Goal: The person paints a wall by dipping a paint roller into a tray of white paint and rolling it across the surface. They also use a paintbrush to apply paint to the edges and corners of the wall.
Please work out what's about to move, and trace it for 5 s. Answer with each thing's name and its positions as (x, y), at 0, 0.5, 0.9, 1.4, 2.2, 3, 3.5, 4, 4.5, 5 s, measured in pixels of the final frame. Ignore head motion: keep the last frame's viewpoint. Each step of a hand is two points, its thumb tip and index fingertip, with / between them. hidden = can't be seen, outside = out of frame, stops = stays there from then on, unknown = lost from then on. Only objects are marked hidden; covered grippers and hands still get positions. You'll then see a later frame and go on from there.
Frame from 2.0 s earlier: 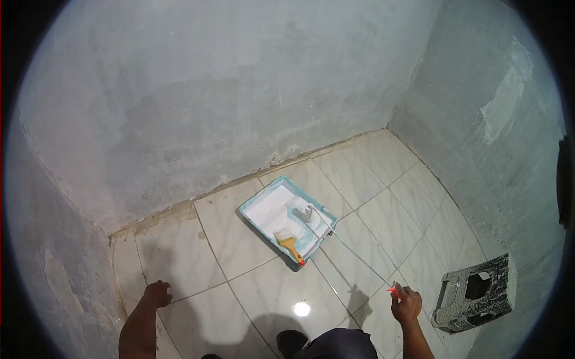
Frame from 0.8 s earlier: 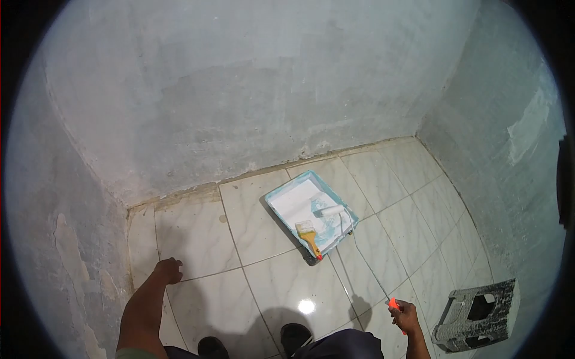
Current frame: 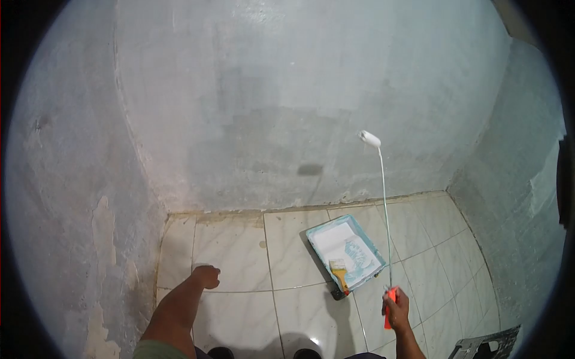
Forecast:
long paint roller with orange handle: (387, 224) (337, 218) (350, 246) (336, 244) (342, 241) (343, 232) (345, 229) (356, 198) (346, 211) (338, 218)
right hand: (385, 295)/(387, 295) (334, 284)/(340, 282) (336, 297)/(340, 299) (336, 291)/(342, 287) (347, 280)/(350, 277) (347, 273)/(350, 271) (350, 269)/(352, 266) (359, 248)/(362, 244) (350, 260)/(354, 254) (343, 265)/(347, 259)

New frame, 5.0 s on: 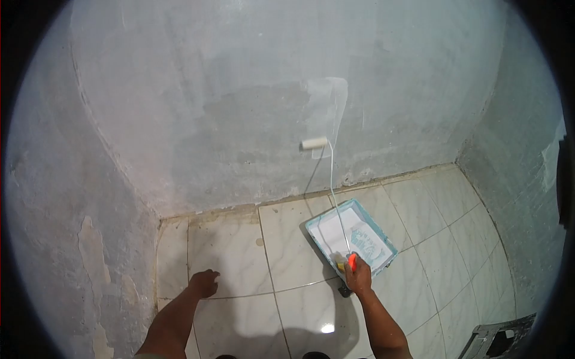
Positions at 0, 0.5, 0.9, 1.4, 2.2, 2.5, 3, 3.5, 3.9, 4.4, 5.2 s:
long paint roller with orange handle: (338, 208) (338, 172) (327, 228) (314, 220) (301, 234) (288, 190) (277, 231) (268, 213) (265, 173) (281, 181) (299, 184)
left hand: (216, 285)/(217, 276) (214, 284)/(215, 274) (209, 284)/(210, 274) (220, 279)/(221, 269) (234, 280)/(237, 269) (229, 272)/(232, 261) (240, 277)/(242, 265) (244, 277)/(245, 265) (244, 276)/(245, 263) (245, 281)/(248, 270) (241, 280)/(244, 269)
right hand: (348, 263)/(352, 255) (346, 233)/(351, 226) (337, 272)/(340, 267) (322, 268)/(324, 267) (309, 280)/(313, 275) (293, 254)/(300, 247) (277, 276)/(284, 275) (269, 265)/(276, 263) (264, 236)/(271, 233) (285, 245)/(291, 244) (301, 244)/(309, 242)

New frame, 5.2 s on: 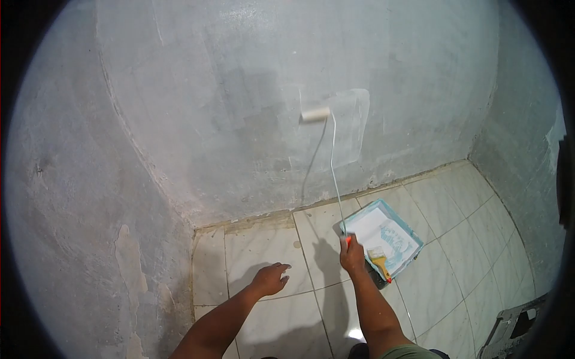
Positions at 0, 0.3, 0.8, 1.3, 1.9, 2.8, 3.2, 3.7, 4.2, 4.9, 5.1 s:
long paint roller with orange handle: (336, 185) (335, 203) (311, 230) (287, 224) (271, 226) (252, 211) (260, 251) (265, 253) (265, 225) (278, 225) (286, 243)
left hand: (287, 278)/(289, 267) (290, 280)/(292, 269) (286, 279)/(288, 267) (280, 276)/(281, 265) (267, 277)/(267, 265) (255, 284)/(255, 273) (237, 290)/(238, 283) (244, 288)/(246, 282) (253, 290)/(252, 281) (251, 288)/(252, 281) (248, 290)/(249, 283)
right hand: (342, 239)/(347, 237) (346, 251)/(351, 250) (315, 272)/(322, 271) (291, 271)/(298, 268) (274, 273)/(281, 271) (254, 263)/(263, 260) (262, 290)/(270, 290) (269, 292)/(275, 292) (267, 272)/(273, 271) (280, 270)/(286, 271) (289, 283)/(294, 282)

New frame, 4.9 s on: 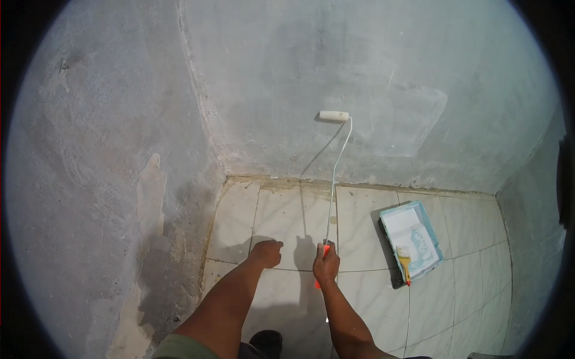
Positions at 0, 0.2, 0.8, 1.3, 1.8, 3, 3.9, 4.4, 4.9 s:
long paint roller with orange handle: (332, 196) (331, 216) (348, 216) (350, 220) (385, 162) (393, 188) (406, 164) (389, 192) (377, 217)
right hand: (321, 244)/(324, 246) (322, 259)/(326, 259) (341, 258)/(344, 259) (342, 261)/(345, 263) (373, 218)/(374, 217) (380, 233)/(380, 235) (399, 217)/(399, 218) (381, 240)/(383, 241) (370, 258)/(372, 260)

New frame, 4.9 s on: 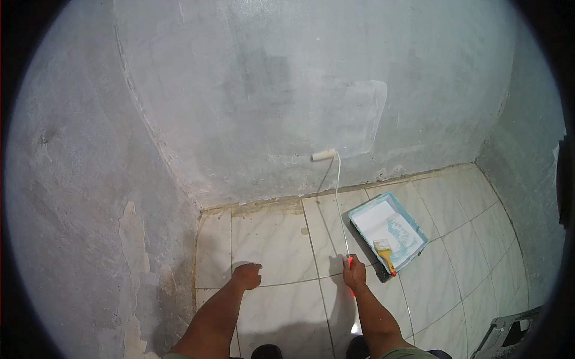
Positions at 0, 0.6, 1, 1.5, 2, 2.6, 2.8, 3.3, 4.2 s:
long paint roller with orange handle: (341, 218) (363, 227) (395, 216) (404, 196) (404, 184) (397, 181) (393, 144) (382, 145) (351, 189)
left hand: (258, 276)/(259, 267) (268, 273)/(269, 265) (264, 276)/(265, 266) (247, 282)/(247, 273) (268, 277)/(268, 267) (255, 280)/(255, 269) (252, 279)/(253, 269) (252, 278)/(253, 269) (246, 278)/(247, 268)
right hand: (344, 259)/(348, 260) (377, 262)/(382, 265) (405, 254)/(409, 252) (408, 233)/(410, 226) (411, 223)/(412, 213) (404, 224)/(405, 215) (404, 201)/(405, 191) (393, 202)/(395, 190) (356, 238)/(360, 225)

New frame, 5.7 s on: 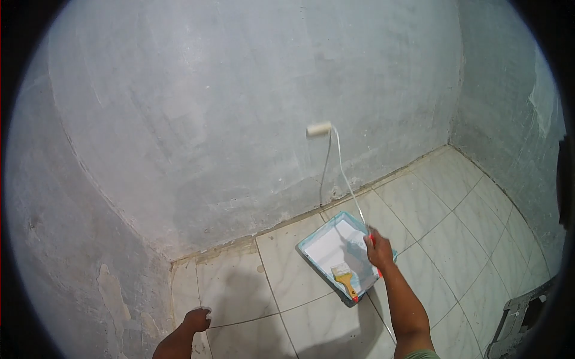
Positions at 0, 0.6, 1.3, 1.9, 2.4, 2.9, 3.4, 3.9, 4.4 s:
long paint roller with orange handle: (352, 195) (358, 185) (343, 176) (356, 229) (354, 225) (362, 225) (368, 143) (363, 166) (375, 157)
right hand: (367, 237)/(370, 228) (375, 232)/(377, 220) (360, 224)/(362, 211) (370, 262)/(372, 253) (368, 261)/(371, 252) (377, 258)/(378, 250) (386, 189)/(387, 178) (376, 210)/(379, 199) (392, 201)/(395, 191)

